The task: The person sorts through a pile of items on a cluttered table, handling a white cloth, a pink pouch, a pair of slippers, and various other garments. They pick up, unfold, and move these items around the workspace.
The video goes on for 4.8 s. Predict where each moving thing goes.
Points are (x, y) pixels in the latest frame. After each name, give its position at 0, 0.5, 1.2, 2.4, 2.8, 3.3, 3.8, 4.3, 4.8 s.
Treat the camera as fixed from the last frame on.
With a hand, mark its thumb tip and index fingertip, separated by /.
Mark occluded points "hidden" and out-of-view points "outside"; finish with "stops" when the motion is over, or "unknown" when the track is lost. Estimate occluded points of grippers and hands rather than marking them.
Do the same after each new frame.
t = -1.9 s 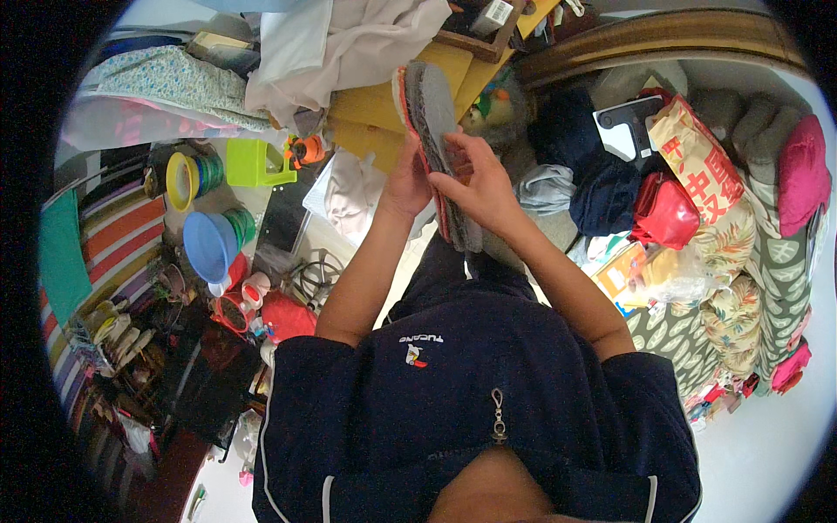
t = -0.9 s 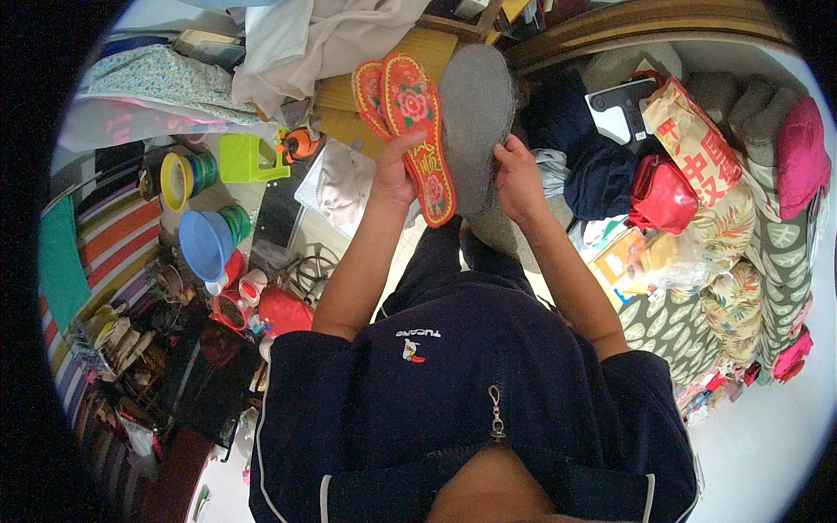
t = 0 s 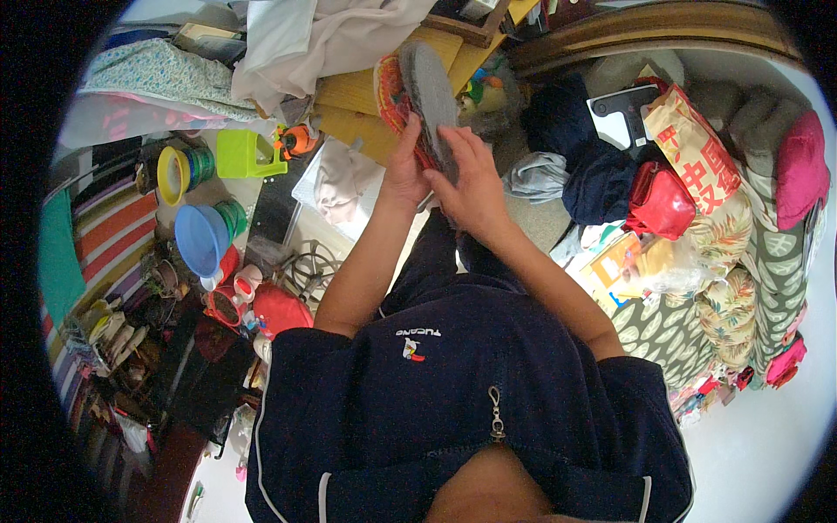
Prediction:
stack of insoles: (422, 111) (436, 127) (447, 117) (460, 134) (434, 149) (375, 174) (396, 118) (417, 56) (411, 49)
pale beige cloth: (343, 37) (343, 37) (343, 37) (343, 37) (343, 37) (343, 37) (343, 37) outside outside
left hand: (404, 116)/(442, 109) (386, 111)/(448, 101) (392, 117)/(456, 102) (415, 108)/(431, 97) (416, 130)/(411, 112) (339, 165)/(336, 154) (364, 124)/(355, 113) (312, 64)/(319, 62) (237, 6)/outside
right hand: (437, 173)/(453, 131) (424, 199)/(477, 132) (451, 182)/(480, 130) (467, 183)/(464, 145) (469, 182)/(458, 167) (437, 191)/(438, 179) (463, 141)/(467, 130) (461, 87)/(469, 80) (451, 74)/(471, 69)

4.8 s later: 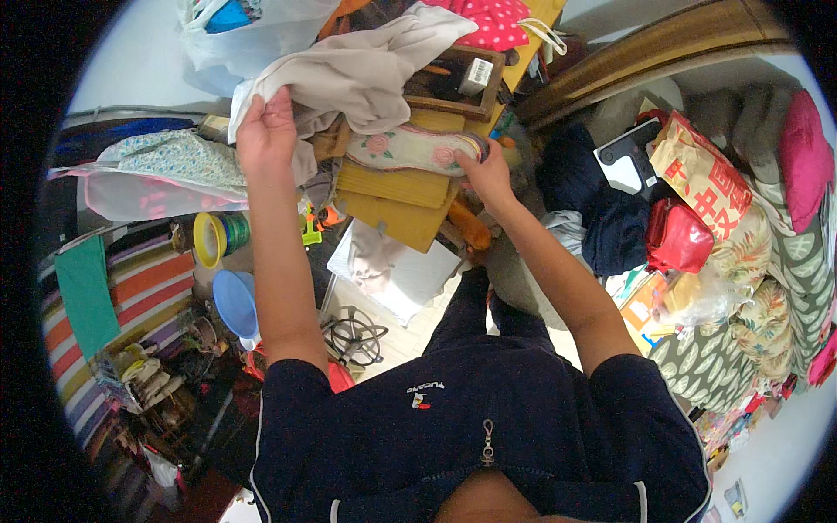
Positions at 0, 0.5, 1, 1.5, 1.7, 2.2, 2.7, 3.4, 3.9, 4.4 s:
stack of insoles: (412, 150) (461, 155) stops
pale beige cloth: (356, 76) (341, 91) (345, 112) (338, 123) (334, 128) (346, 175) (347, 180) (363, 136) (362, 135) (360, 144)
left hand: (253, 100)/(262, 88) (297, 145)/(300, 136) (351, 193)/(353, 183) (356, 180)/(364, 174) (353, 177)/(369, 169) (362, 199)/(386, 181) (370, 200)/(374, 183) (366, 134)/(363, 126) (369, 140)/(361, 133) (370, 152)/(369, 144)
right hand: (459, 152)/(477, 143) (437, 135)/(460, 105) (391, 95)/(397, 83) (404, 87)/(391, 45) (408, 83)/(391, 61) (423, 247)/(400, 241) (431, 215)/(416, 183) (383, 82)/(387, 77) (388, 60)/(396, 69) (372, 102)/(373, 87)

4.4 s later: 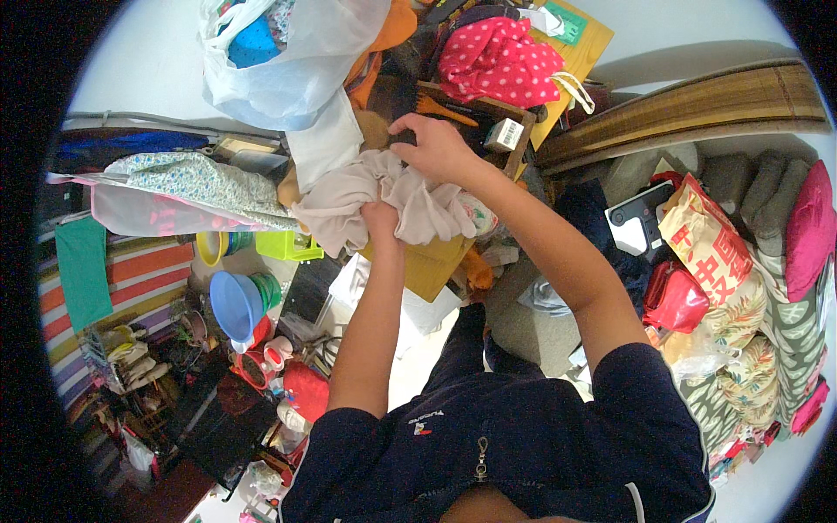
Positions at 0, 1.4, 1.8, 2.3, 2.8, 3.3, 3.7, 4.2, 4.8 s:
pink polka-dot cloth: (498, 61) (533, 51) (520, 54) (506, 52) (548, 60) (549, 62) (551, 58) (460, 21) (391, 142)
left hand: (390, 190)/(390, 181) (396, 185)/(390, 175) (395, 193)/(391, 184) (395, 194)/(394, 185) (392, 198)/(392, 190) (391, 201)/(393, 196) (394, 202)/(395, 192) (388, 195)/(389, 189) (374, 201)/(381, 190)
right hand: (401, 149)/(403, 131) (564, 49)/(550, 43) (548, 52)/(541, 58) (467, 76)/(477, 81) (580, 79)/(572, 66) (599, 76)/(583, 71) (562, 67)/(572, 59) (497, 70)/(497, 42) (444, 175)/(427, 153)

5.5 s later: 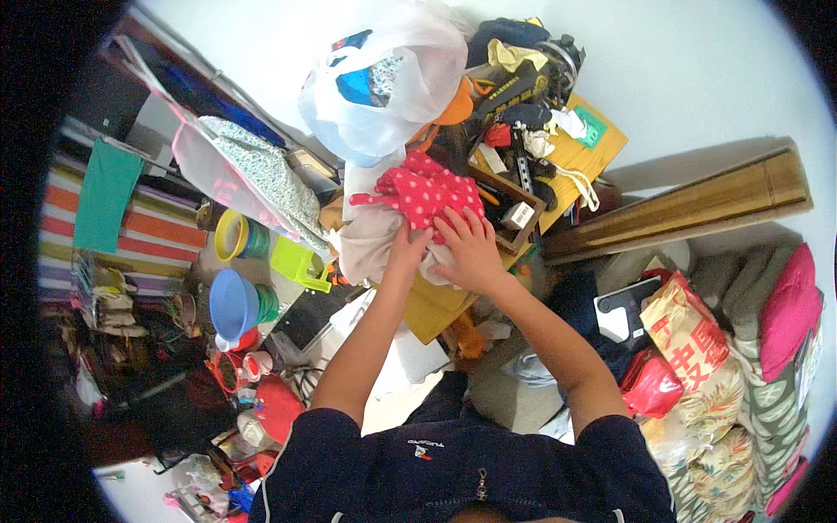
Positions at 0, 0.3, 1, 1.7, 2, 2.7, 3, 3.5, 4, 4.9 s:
white plastic bag of clothes: (382, 85) (382, 85) (376, 84) (294, 138) (302, 379) (398, 408) (413, 403) (418, 398) (357, 409) (357, 305)
left hand: (430, 228)/(421, 215) (417, 253)/(404, 234) (332, 97)/(328, 91) (188, 201)/(192, 151) (168, 361)/(194, 313) (413, 446)/(425, 430) (436, 436)/(447, 421) (418, 427)/(416, 421) (341, 377)/(341, 361) (387, 281)/(387, 275)
right hand: (439, 269)/(442, 220) (448, 256)/(449, 210) (390, 29)/(404, 11) unknown

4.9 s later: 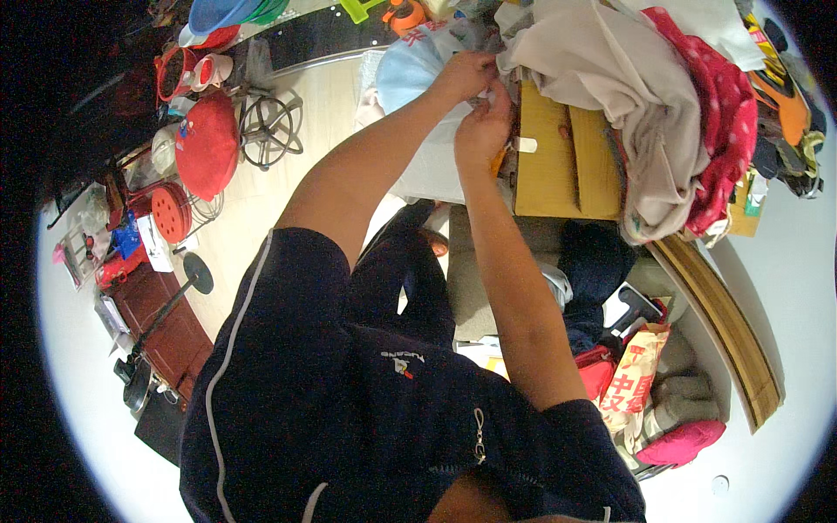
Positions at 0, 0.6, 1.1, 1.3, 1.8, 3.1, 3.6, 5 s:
white plastic bag of clothes: (432, 68) (437, 63) (446, 65) (450, 60) (489, 56) (479, 31) stops
orange felt animal-shaped piece: (787, 105) (787, 105) hidden hidden hidden (742, 74) (740, 80) (744, 69)
left hand: (498, 76)/(500, 70) (507, 79)/(508, 66) (432, 85)/(404, 93) (429, 80)/(410, 72) (475, 63)/(445, 44) (672, 158)/(690, 112) (673, 157)/(686, 111) (661, 137)/(680, 97)
right hand: (485, 102)/(502, 82) (515, 86)/(510, 85) (514, 83)/(511, 83) (516, 85)/(516, 86) (511, 87)/(511, 90) (766, 102)/(777, 84) (774, 109)/(784, 105) (720, 255)/(739, 244)

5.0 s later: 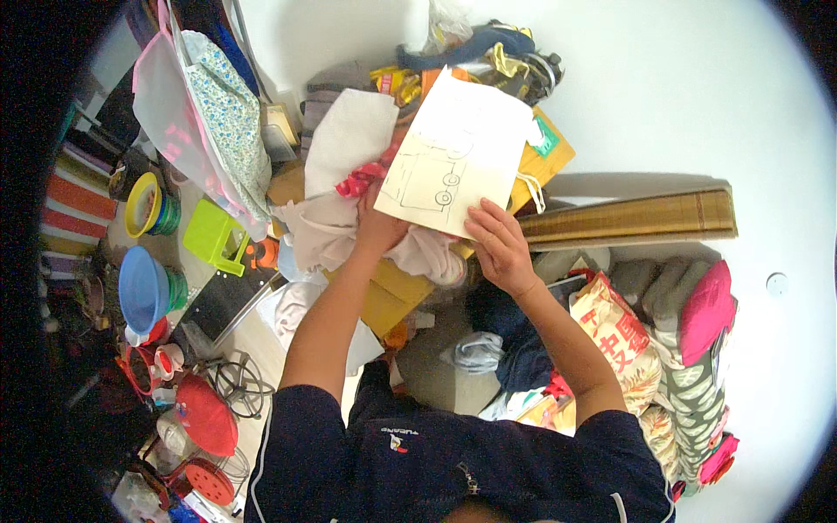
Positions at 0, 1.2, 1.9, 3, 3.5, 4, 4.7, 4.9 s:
sheet of paper with a drawing: (454, 154) (503, 198) (515, 154) (471, 139) stops
orange felt animal-shaped piece: (432, 81) (432, 81) (432, 81) (421, 110) (427, 98) (448, 122) (425, 170) (426, 179)
right hand: (478, 238)/(473, 222) (506, 251)/(502, 236) (509, 198)/(509, 182) (417, 93)/(425, 84) (433, 67)/(451, 72) (424, 205)/(447, 199) (420, 173)/(438, 175) (391, 64)/(389, 58)

